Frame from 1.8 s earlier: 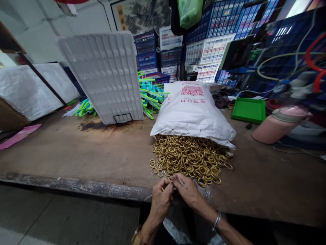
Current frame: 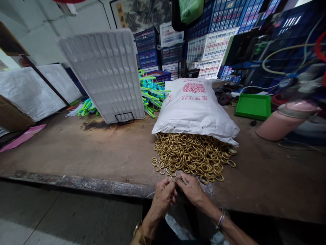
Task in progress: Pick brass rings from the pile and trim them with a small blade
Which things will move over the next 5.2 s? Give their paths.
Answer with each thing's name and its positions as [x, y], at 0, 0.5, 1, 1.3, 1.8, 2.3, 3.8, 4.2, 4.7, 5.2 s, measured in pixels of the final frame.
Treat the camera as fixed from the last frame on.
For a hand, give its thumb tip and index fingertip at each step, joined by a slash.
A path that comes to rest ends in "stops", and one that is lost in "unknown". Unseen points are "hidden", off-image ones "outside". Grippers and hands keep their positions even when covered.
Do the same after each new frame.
small blade with white-wrapped handle: [183, 179] [184, 178] [176, 183] [175, 178] [172, 171] [178, 178] [188, 201] [191, 191] [168, 181] [170, 180]
handful of brass rings: hidden hidden hidden [168, 199] [158, 200] [158, 203] hidden hidden hidden hidden
brass ring: [174, 179] [174, 179] [169, 180] [174, 187] hidden hidden hidden hidden hidden hidden
brass ring: hidden hidden hidden hidden hidden hidden [181, 203] [197, 218] hidden hidden
left hand: [176, 180]/[176, 189] [174, 180]/[174, 187] [172, 180]/[173, 186] [173, 186]/[173, 193] [159, 184]/[161, 189] [161, 184]/[161, 188] [187, 201]/[187, 211] [197, 218]/[197, 228] unknown
right hand: [176, 177]/[179, 184] [177, 176]/[179, 184] [182, 190]/[175, 187] [181, 183]/[177, 180] [175, 173]/[176, 171] [176, 178]/[176, 181] [196, 209]/[188, 208] [201, 200]/[193, 196] [172, 185]/[170, 180] [175, 183]/[172, 180]

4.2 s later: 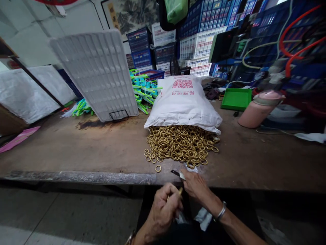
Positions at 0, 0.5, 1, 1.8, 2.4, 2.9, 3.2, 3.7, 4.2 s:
small blade with white-wrapped handle: [179, 175] [159, 168] [161, 167] [189, 171] [184, 177] [192, 169] [193, 155] [190, 156] [190, 153]
brass ring: [158, 169] hidden hidden [180, 174] [179, 173] [186, 177] [181, 178] [173, 186] hidden
right hand: [187, 182]/[181, 179] [163, 172]/[161, 167] [165, 169]/[163, 167] [181, 171]/[182, 177] [189, 181]/[185, 182] [198, 174]/[192, 172] [196, 157]/[193, 154] [194, 159]/[190, 156] [190, 154]/[191, 155]

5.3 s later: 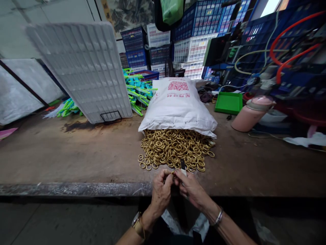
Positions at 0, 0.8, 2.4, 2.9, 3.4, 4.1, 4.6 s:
small blade with white-wrapped handle: [183, 169] [181, 171] [195, 167] [183, 174] [168, 164] [169, 164] [171, 174]
right hand: [175, 170]/[176, 180] [175, 171]/[174, 177] [188, 164]/[188, 168] [181, 173]/[178, 171] [171, 166]/[171, 165] [173, 166]/[171, 161] [178, 178]/[169, 172]

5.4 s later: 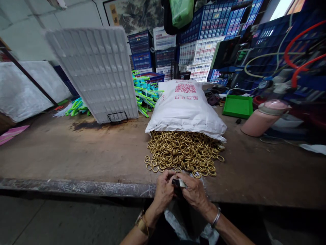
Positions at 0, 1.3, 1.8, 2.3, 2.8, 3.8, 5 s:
small blade with white-wrapped handle: [180, 183] [184, 181] [181, 183] [183, 176] [186, 174] [186, 177] [180, 183]
brass ring: [172, 181] [175, 178] [174, 179] [175, 173] [176, 175] [177, 181] [172, 181]
left hand: [177, 176]/[178, 176] [172, 176]/[171, 176] [174, 178]/[174, 178] [176, 177]/[177, 178] [176, 178]/[176, 180] [177, 180]/[176, 185] [176, 180]/[174, 184]
right hand: [182, 183]/[174, 180] [180, 180]/[176, 173] [178, 182]/[174, 182] [176, 174]/[176, 175] [177, 172]/[179, 180] [178, 175]/[181, 183] [187, 189]/[178, 183]

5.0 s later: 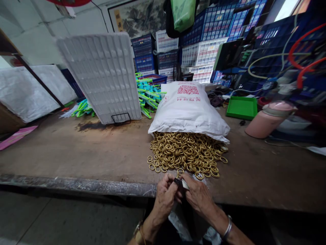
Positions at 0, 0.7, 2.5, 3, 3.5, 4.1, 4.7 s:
small blade with white-wrapped handle: [182, 183] [184, 179] [169, 172] [169, 174] [176, 172] [181, 174] [180, 177]
brass ring: hidden hidden hidden [159, 178] [165, 176] [171, 178] [171, 177]
left hand: [179, 179]/[177, 183] [180, 183]/[181, 186] [157, 183]/[157, 177] [159, 179]/[160, 184] [167, 179]/[167, 183] [172, 178]/[173, 184] [170, 177]/[172, 184]
right hand: [190, 189]/[181, 184] [190, 182]/[185, 180] [165, 172]/[164, 174] [161, 176]/[165, 183] [167, 172]/[172, 182] [175, 175]/[178, 182] [176, 178]/[176, 183]

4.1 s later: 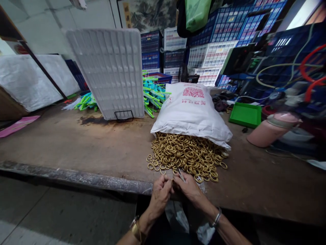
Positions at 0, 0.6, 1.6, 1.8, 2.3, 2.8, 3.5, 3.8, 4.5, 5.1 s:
small blade with white-wrapped handle: [181, 176] [180, 179] [163, 172] [162, 170] [164, 172] [179, 175] [179, 178] [176, 182] [183, 175] [182, 173]
brass ring: [171, 179] [171, 178] [154, 186] [153, 188] [154, 189] hidden hidden hidden hidden hidden
brass ring: hidden hidden hidden hidden hidden [170, 182] [170, 183] [169, 182] [174, 199] [179, 215]
left hand: [173, 179]/[173, 185] [171, 178]/[172, 185] [155, 180]/[157, 180] [154, 179]/[156, 182] [157, 177]/[157, 182] [170, 183]/[173, 179] [170, 182]/[171, 191] [169, 180]/[168, 187] [184, 214]/[184, 223] [187, 203]/[186, 210]
right hand: [175, 176]/[177, 183] [176, 179]/[176, 184] [166, 174]/[165, 170] [166, 173]/[165, 168] [169, 175]/[166, 171] [172, 180]/[173, 183] [171, 177]/[173, 186] [177, 185]/[174, 188] [186, 177]/[183, 175] [184, 174]/[181, 175]

